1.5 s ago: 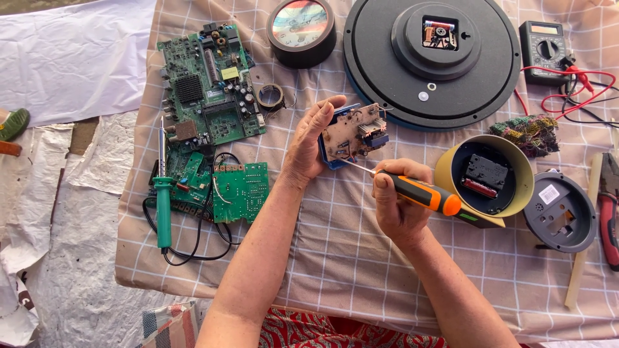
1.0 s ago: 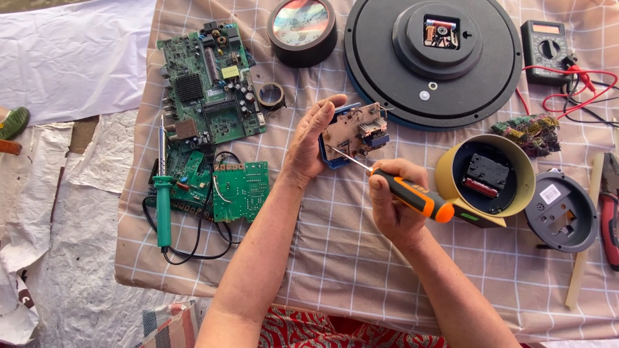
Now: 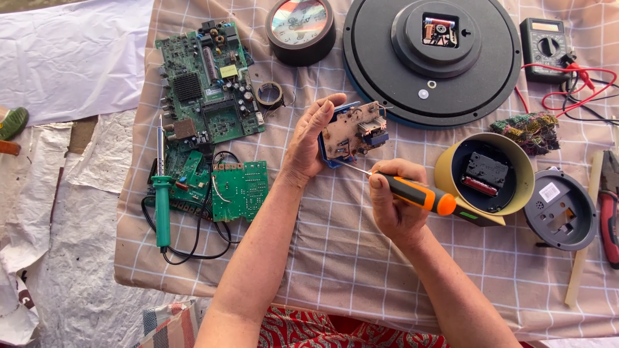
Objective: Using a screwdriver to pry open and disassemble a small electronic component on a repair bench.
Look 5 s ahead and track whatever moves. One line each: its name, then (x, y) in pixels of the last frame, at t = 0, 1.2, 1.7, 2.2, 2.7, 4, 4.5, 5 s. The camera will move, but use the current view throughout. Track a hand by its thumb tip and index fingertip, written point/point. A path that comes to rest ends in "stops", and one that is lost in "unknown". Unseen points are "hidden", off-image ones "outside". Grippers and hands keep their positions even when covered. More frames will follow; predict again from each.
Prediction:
orange and black screwdriver: (399, 185) (411, 178) (418, 173) (415, 168) (416, 167) (417, 166) (408, 172) (410, 169)
right hand: (376, 174)/(385, 166) (389, 167)/(397, 160) (399, 161)/(406, 156) (400, 161)/(412, 153) (400, 159)/(413, 152) (402, 159)/(414, 151) (394, 163)/(407, 154) (395, 162)/(407, 155)

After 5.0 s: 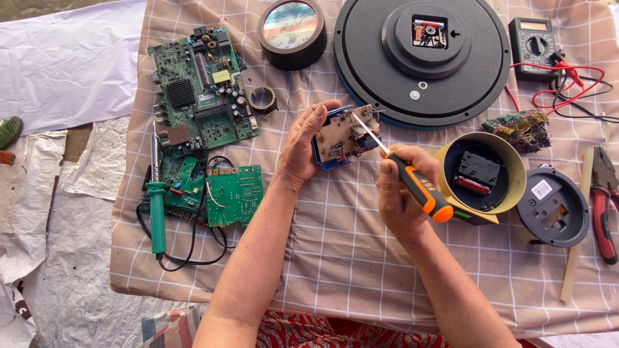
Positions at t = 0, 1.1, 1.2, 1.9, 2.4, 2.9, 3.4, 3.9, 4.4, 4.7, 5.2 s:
orange and black screwdriver: (402, 167) (392, 170) (403, 165) (413, 161) (411, 163) (403, 166) (406, 164) (397, 168) (403, 164) (403, 164) (385, 177)
right hand: (388, 160)/(400, 153) (381, 162)/(394, 155) (387, 159)/(400, 152) (396, 154)/(406, 150) (397, 154)/(409, 148) (391, 157)/(403, 151) (390, 158)/(404, 153) (383, 160)/(398, 154) (387, 160)/(402, 154) (388, 160)/(401, 153) (371, 172)/(386, 163)

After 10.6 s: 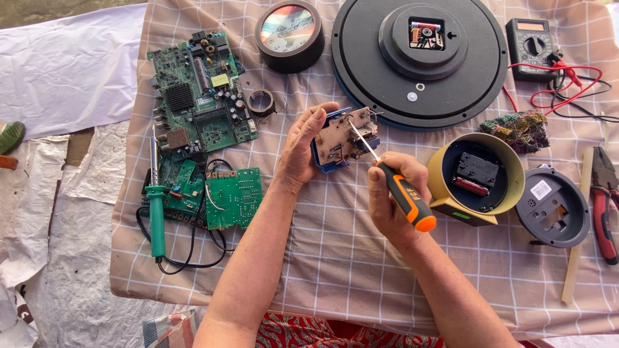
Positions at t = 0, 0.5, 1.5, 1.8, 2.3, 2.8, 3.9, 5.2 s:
orange and black screwdriver: (390, 176) (383, 180) (394, 171) (389, 174) (378, 178) (390, 173) (395, 168) (404, 167)
right hand: (370, 173)/(384, 164) (370, 172)/(385, 165) (378, 164)/(392, 158) (375, 167)/(389, 162) (362, 171)/(376, 165) (374, 163)/(387, 160) (383, 159)/(397, 157) (389, 159)/(401, 155)

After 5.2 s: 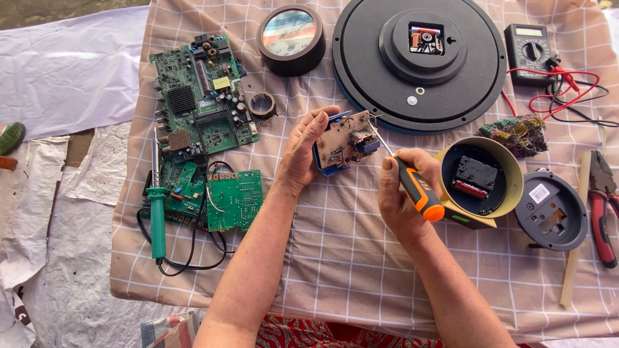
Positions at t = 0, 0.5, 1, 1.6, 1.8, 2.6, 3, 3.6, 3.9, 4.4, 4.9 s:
orange and black screwdriver: (403, 170) (390, 179) (394, 176) (384, 182) (378, 187) (378, 186) (384, 182) (380, 185) stops
right hand: (388, 161)/(400, 158) (377, 168)/(391, 164) (376, 169)/(390, 165) (368, 175)/(382, 171) (363, 177)/(377, 172) (363, 179)/(377, 172) (369, 174)/(384, 169) (365, 177)/(379, 172) stops

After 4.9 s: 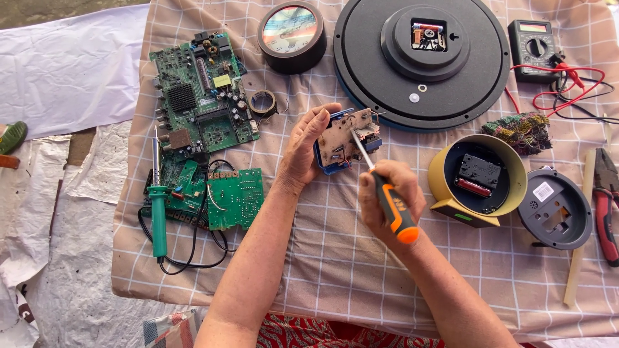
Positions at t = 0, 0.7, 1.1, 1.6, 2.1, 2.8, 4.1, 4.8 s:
orange and black screwdriver: (382, 185) (374, 187) (370, 189) (372, 185) (356, 199) (359, 200) (364, 206) (363, 203)
right hand: (365, 175)/(379, 173) (356, 184)/(371, 176) (352, 185)/(367, 176) (354, 186)/(369, 177) (340, 198)/(355, 187) (343, 200)/(356, 189) stops

